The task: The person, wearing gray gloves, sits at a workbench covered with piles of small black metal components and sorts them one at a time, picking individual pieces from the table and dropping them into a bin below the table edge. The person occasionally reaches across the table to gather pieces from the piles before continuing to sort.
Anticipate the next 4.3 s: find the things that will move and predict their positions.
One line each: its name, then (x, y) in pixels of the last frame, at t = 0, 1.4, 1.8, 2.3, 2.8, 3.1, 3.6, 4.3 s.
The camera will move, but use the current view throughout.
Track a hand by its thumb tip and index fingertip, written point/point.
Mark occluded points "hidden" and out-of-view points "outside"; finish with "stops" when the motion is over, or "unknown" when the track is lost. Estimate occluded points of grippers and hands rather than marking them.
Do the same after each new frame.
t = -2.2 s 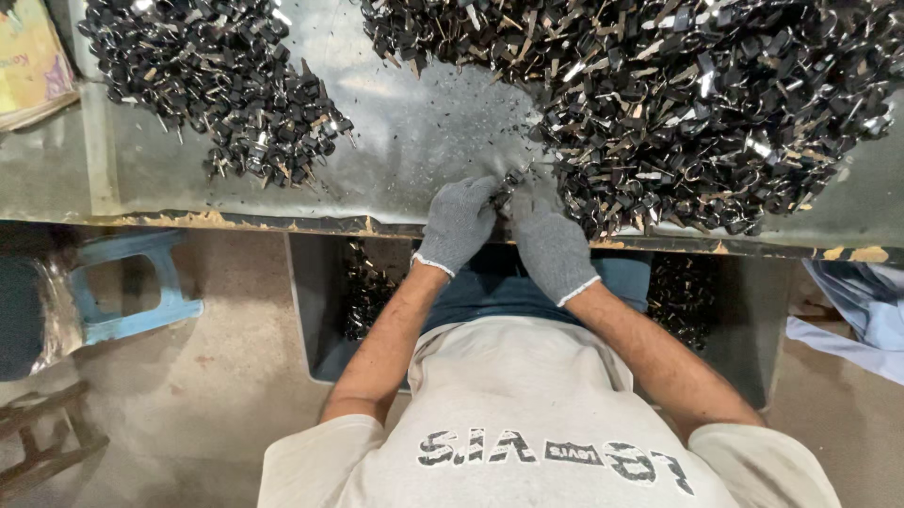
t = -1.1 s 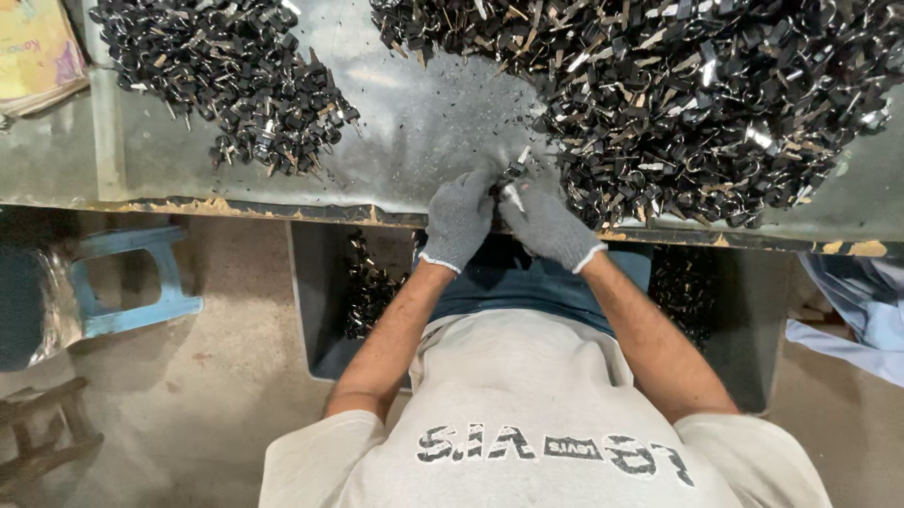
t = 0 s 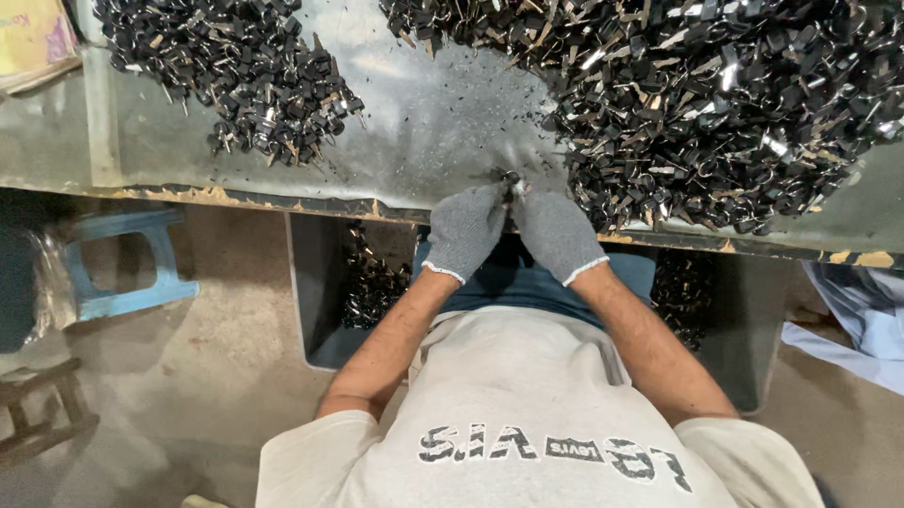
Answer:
black-headed keys on a ring: (510, 183) (509, 182) (518, 179) (371, 124) stops
black-headed keys on a ring: hidden hidden hidden (559, 117) (530, 168) (517, 170) (520, 169) (539, 169)
left hand: (502, 206)/(499, 189) (500, 201)/(493, 195) (502, 200)/(499, 193) (569, 116)/(549, 93) (510, 185)/(515, 157) (506, 189)/(498, 172) (503, 192)/(499, 181) (521, 167)/(529, 151)
right hand: (517, 203)/(519, 188) (531, 226)/(532, 214) (536, 206)/(541, 172) (524, 209)/(533, 173) (541, 204)/(568, 165) (526, 207)/(537, 157) (533, 212)/(533, 201) (540, 204)/(558, 194)

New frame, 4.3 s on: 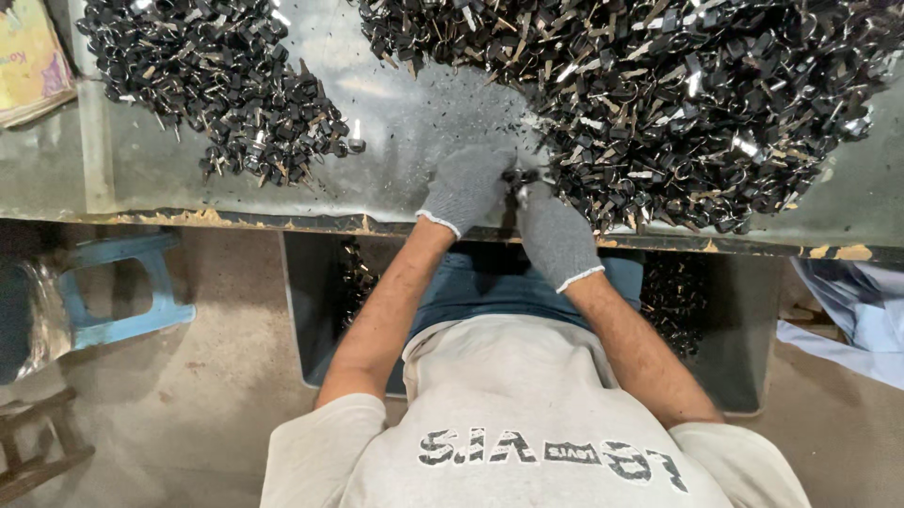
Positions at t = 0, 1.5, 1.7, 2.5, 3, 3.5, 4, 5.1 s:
black-headed keys on a ring: (520, 178) (506, 180) (505, 170) (505, 189) (506, 182) (499, 194) hidden (335, 179)
black-headed keys on a ring: hidden hidden hidden hidden hidden hidden (474, 138) (502, 176)
left hand: (502, 177)/(509, 161) (493, 195)/(495, 177) (488, 203)/(497, 176) (487, 211)/(490, 199) (488, 208)/(484, 197) (490, 212)/(487, 202) (491, 137)/(473, 106) (483, 202)/(487, 182)
right hand: (523, 211)/(540, 201) (515, 200)/(526, 171) (511, 209)/(524, 179) (517, 215)/(524, 203) (512, 212)/(513, 200) (502, 226)/(511, 218) (513, 213)/(504, 173) (507, 215)/(512, 201)

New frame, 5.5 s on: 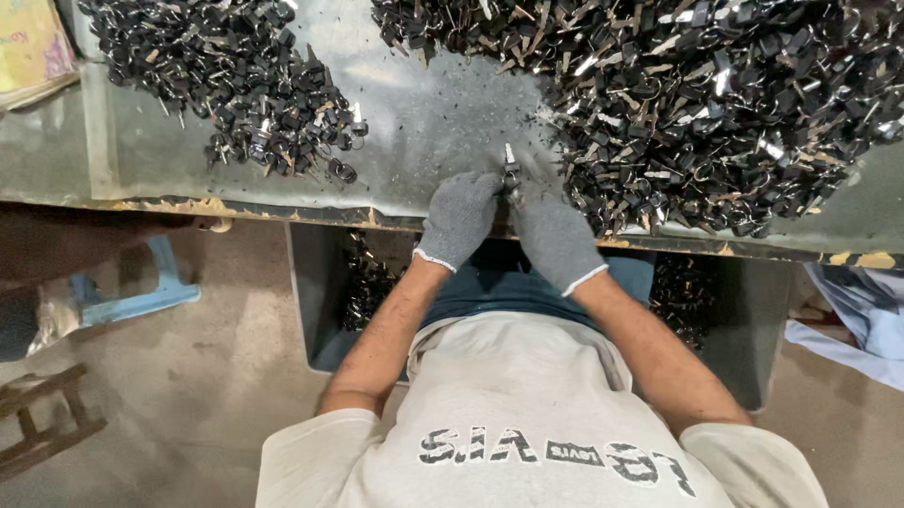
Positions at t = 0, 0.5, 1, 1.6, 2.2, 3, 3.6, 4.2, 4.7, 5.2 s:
black-headed keys on a ring: (510, 169) (509, 178) (512, 186) (527, 185) (501, 174) (500, 175) (519, 177) stops
left hand: (493, 199)/(496, 186) (494, 203)/(493, 191) (496, 214)/(495, 207) (514, 195)/(521, 172) (497, 195)/(501, 183) (497, 194)/(496, 186) (499, 200)/(498, 186) (495, 202)/(498, 176) stops
right hand: (520, 208)/(527, 159) (514, 211)/(520, 206) (524, 225)/(529, 207) (537, 215)/(558, 165) (528, 215)/(532, 173) (517, 215)/(519, 173) (525, 212)/(536, 186) (510, 208)/(521, 207) (529, 218)/(530, 188) (525, 208)/(531, 202)

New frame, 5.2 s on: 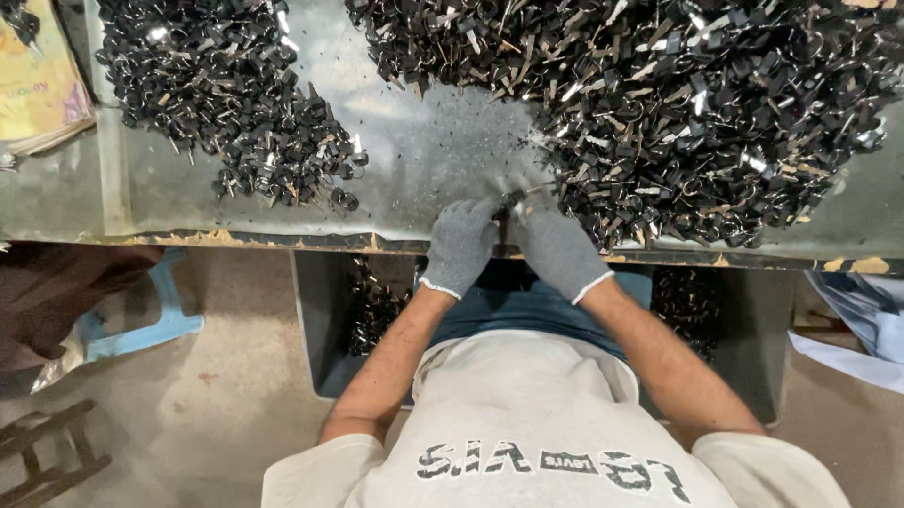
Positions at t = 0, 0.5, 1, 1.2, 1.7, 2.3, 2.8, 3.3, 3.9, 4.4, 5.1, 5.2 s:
black-headed keys on a ring: (513, 200) (353, 157) (353, 157) (353, 157) (353, 157) hidden hidden hidden hidden hidden hidden hidden
black-headed keys on a ring: hidden (498, 122) (530, 211) (516, 200) (520, 199) (516, 203) (512, 198) (511, 203) (510, 202) (509, 209) (507, 190) (512, 186)
left hand: (490, 223)/(496, 201) (503, 121)/(488, 90) (519, 212)/(536, 189) (495, 215)/(502, 184) (497, 222)/(504, 202) (495, 224)/(499, 205) (488, 220)/(502, 198) (488, 229)/(491, 211) (489, 228)/(495, 203) (492, 231)/(493, 220) (490, 195)/(489, 183) (489, 201)/(488, 191)
right hand: (520, 228)/(526, 222) (513, 234)/(506, 189) (535, 240)/(541, 223) (523, 238)/(522, 215) (529, 232)/(534, 219) (529, 231)/(528, 219) (529, 237)/(529, 222) (509, 229)/(517, 219) (503, 233)/(511, 226) (532, 245)/(531, 214) (518, 235)/(529, 213) (521, 235)/(530, 222)

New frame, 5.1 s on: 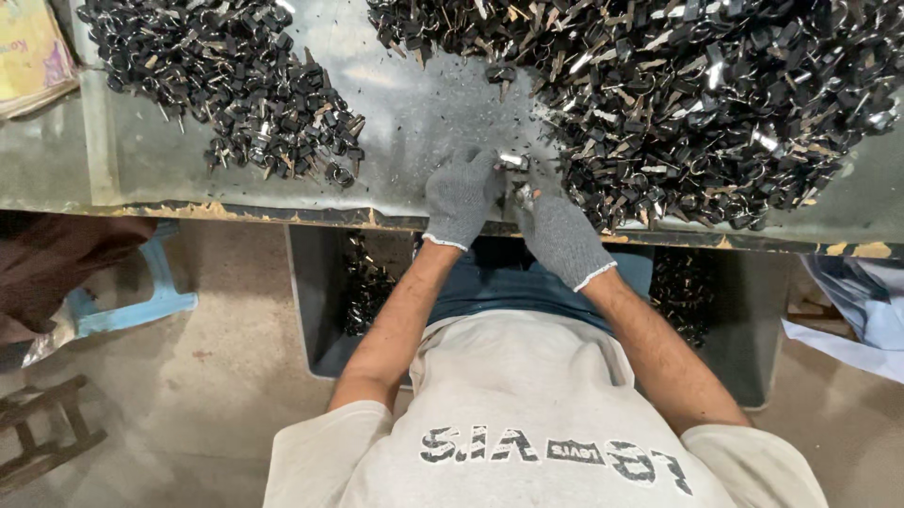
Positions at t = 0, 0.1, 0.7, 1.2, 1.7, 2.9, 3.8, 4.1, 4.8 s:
black-headed keys on a ring: (511, 164) (517, 160) (513, 182) (514, 185) (513, 186) (518, 171) (388, 121) (330, 39) (330, 39)
black-headed keys on a ring: (500, 73) (500, 73) (500, 73) (500, 73) (500, 73) (500, 73) (500, 73) (514, 80) (509, 173)
left hand: (494, 168)/(493, 156) (492, 175)/(492, 164) (493, 212)/(492, 207) (498, 215)/(494, 208) (497, 209)/(490, 205) (498, 202)/(495, 189) (495, 141)/(487, 96) (522, 123)/(521, 107) (498, 185)/(495, 174)
right hand: (522, 211)/(533, 189) (525, 211)/(533, 198) (515, 211)/(517, 202) (527, 218)/(531, 190) (511, 213)/(519, 213) (528, 203)/(535, 174) (521, 208)/(525, 168) (529, 220)/(555, 179) (518, 204)/(530, 190)

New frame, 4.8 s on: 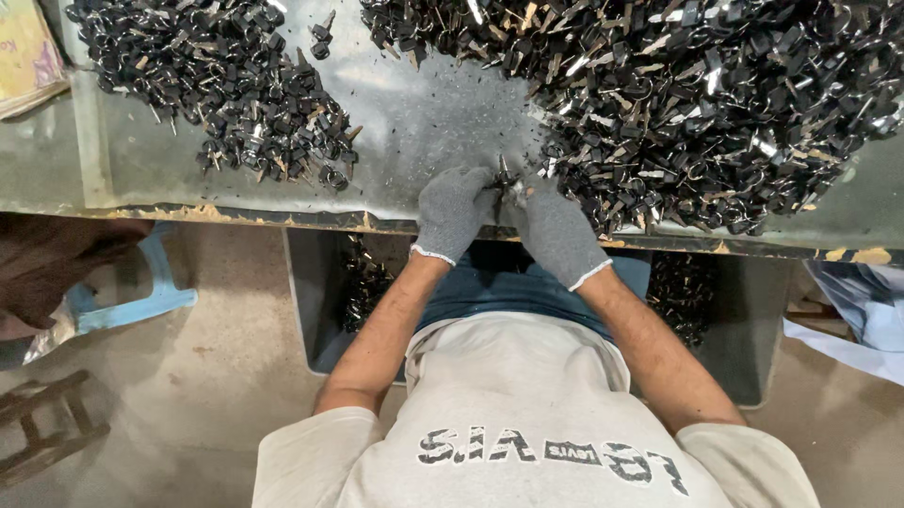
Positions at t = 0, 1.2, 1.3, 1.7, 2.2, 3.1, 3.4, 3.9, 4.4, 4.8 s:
black-headed keys on a ring: (504, 178) (505, 197) (507, 191) (502, 191) (510, 190) (502, 180) (505, 180) (503, 173) (504, 196) (501, 188)
left hand: (492, 192)/(489, 181) (486, 212)/(483, 209) (488, 211)/(487, 206) (487, 207)/(482, 187) (504, 200)/(522, 172) (489, 203)/(492, 193) (491, 202)/(494, 185) (484, 204)/(497, 183) (487, 209)/(484, 202) (489, 212)/(485, 206)
right hand: (512, 211)/(524, 197) (518, 223)/(526, 198) (510, 220)/(517, 210) (514, 243)/(527, 239) (523, 243)/(539, 220) (524, 214)/(530, 195) (527, 207)/(537, 184) (517, 213)/(526, 183) (520, 231)/(519, 203) (520, 213)/(528, 198)

